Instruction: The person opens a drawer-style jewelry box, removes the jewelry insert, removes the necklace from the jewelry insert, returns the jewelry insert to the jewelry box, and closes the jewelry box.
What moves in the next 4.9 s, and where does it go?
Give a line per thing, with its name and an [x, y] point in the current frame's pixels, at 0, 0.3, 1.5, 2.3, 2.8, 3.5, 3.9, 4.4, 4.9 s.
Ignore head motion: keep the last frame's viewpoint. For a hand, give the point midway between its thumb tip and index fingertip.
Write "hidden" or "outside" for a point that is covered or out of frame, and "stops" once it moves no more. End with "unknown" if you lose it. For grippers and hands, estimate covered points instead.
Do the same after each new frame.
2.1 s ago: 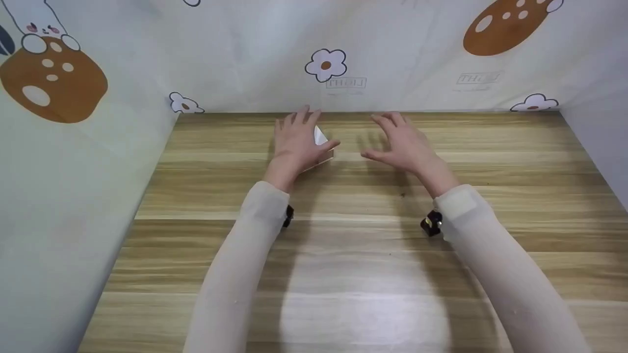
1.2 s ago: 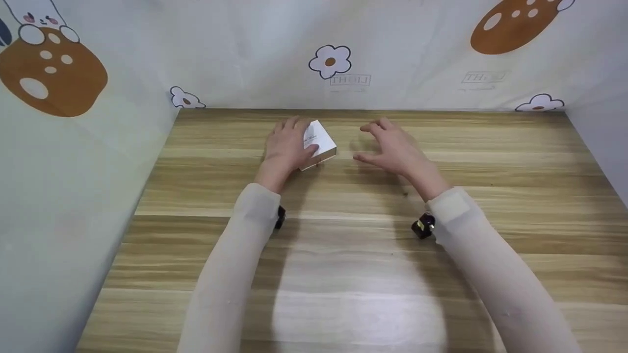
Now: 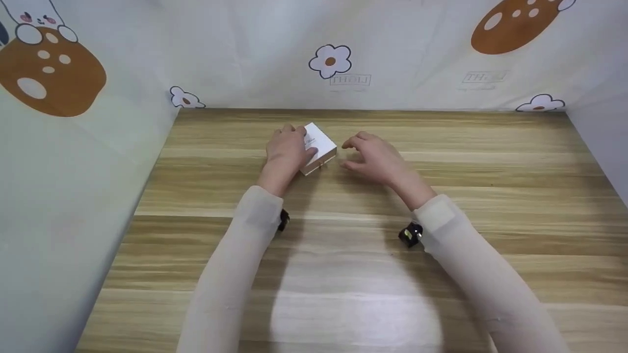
left hand: [306, 145] [304, 149] [315, 157] stops
right hand: [339, 159] [336, 162] [331, 163] [329, 167] [333, 166] stops

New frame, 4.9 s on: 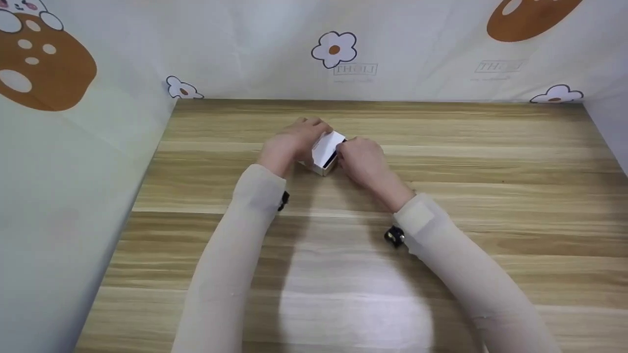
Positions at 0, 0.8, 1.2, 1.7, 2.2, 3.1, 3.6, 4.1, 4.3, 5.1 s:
right hand: [340, 160] [342, 162] [342, 161] [343, 164] [344, 165] [346, 165] [349, 167] [350, 168] [350, 169] [353, 173]

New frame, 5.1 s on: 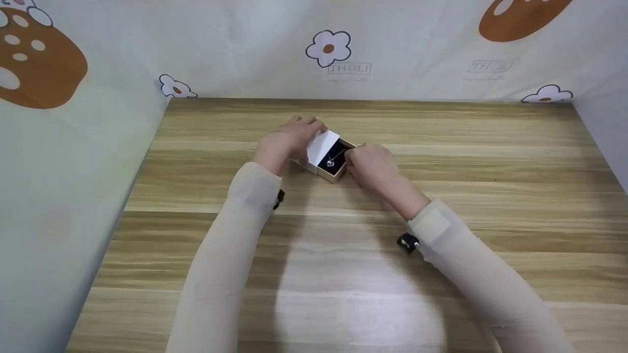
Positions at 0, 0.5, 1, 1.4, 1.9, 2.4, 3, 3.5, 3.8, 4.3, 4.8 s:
silver pendant necklace: [331, 162] [333, 163] [335, 164] [336, 164] [337, 165] [340, 166] stops
right hand: [348, 172] [351, 173] [354, 174] [356, 174] [356, 176] [356, 177] [359, 177] [361, 180] [363, 177] [364, 168] [351, 160]

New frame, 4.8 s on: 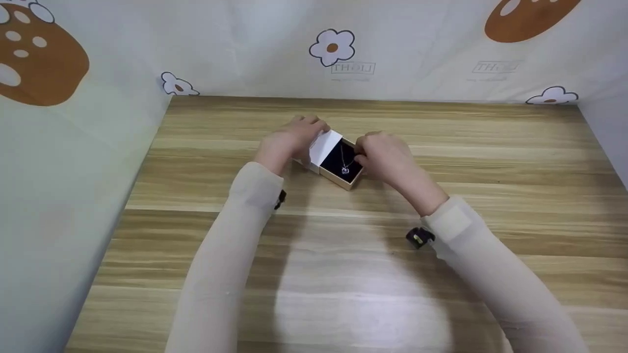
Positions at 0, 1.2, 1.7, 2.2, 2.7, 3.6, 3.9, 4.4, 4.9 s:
right hand: [354, 161] [349, 160] [345, 164] [343, 158] [344, 149] [346, 152] [346, 152] [347, 150] [346, 156]

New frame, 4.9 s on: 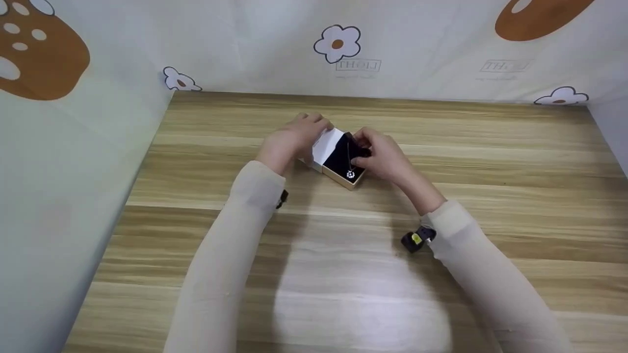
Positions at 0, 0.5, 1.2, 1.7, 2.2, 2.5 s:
black foam jewelry insert: [345, 158] [347, 157] [353, 149] [349, 137] [351, 110] [352, 88]
silver pendant necklace: [350, 173] [351, 171] [360, 166] [363, 156] [371, 126] [348, 104]
right hand: [350, 155] [351, 153] [356, 146] [354, 135] [351, 99] [344, 75]

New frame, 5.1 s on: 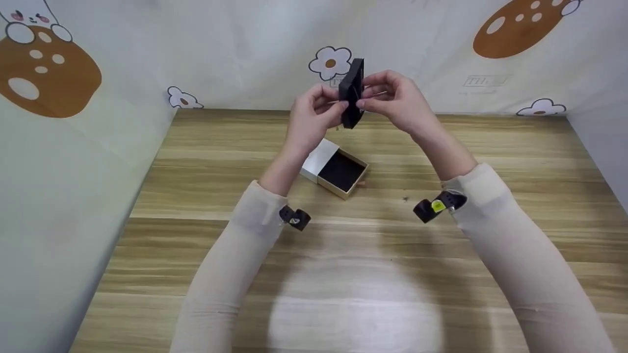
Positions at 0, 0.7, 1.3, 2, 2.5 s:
black foam jewelry insert: [352, 93] [355, 99] [357, 103] [356, 105] [352, 105]
silver pendant necklace: [359, 103] [362, 109] [364, 110] [367, 113] [364, 116]
right hand: [357, 97] [359, 104] [361, 108] [362, 109] [359, 118]

